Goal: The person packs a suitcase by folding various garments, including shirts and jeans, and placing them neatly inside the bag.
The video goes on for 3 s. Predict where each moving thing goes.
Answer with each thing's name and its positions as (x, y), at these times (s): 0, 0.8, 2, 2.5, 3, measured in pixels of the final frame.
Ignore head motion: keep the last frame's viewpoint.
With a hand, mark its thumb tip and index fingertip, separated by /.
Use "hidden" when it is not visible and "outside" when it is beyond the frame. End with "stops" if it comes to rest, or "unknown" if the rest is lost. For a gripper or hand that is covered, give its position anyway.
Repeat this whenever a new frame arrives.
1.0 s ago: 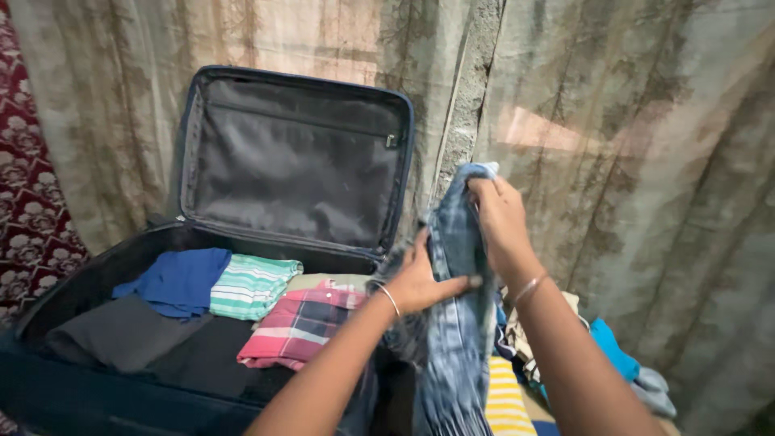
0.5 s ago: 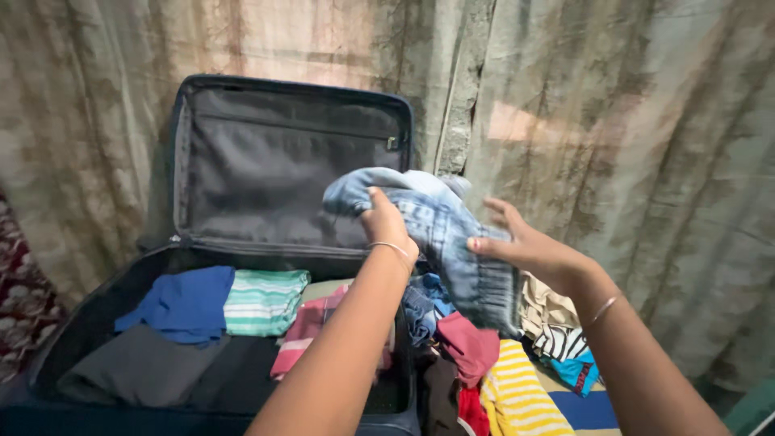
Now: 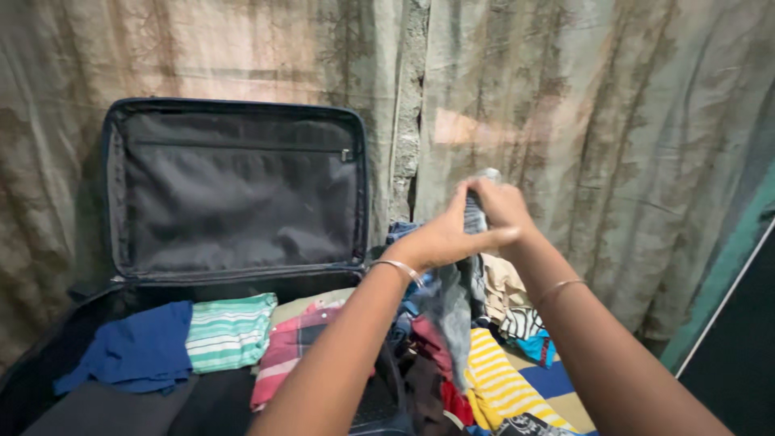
blue denim shorts: (455, 285) (482, 262) (385, 254) (400, 275) (375, 278)
left hand: (500, 228)/(460, 192) (405, 162)/(410, 167) (404, 122)/(396, 137) (352, 195)/(366, 201) (326, 251)/(327, 234)
right hand: (475, 176)/(465, 193) (532, 153)/(520, 149) (401, 216)/(398, 211) (422, 185)/(415, 189) (415, 249)/(398, 212)

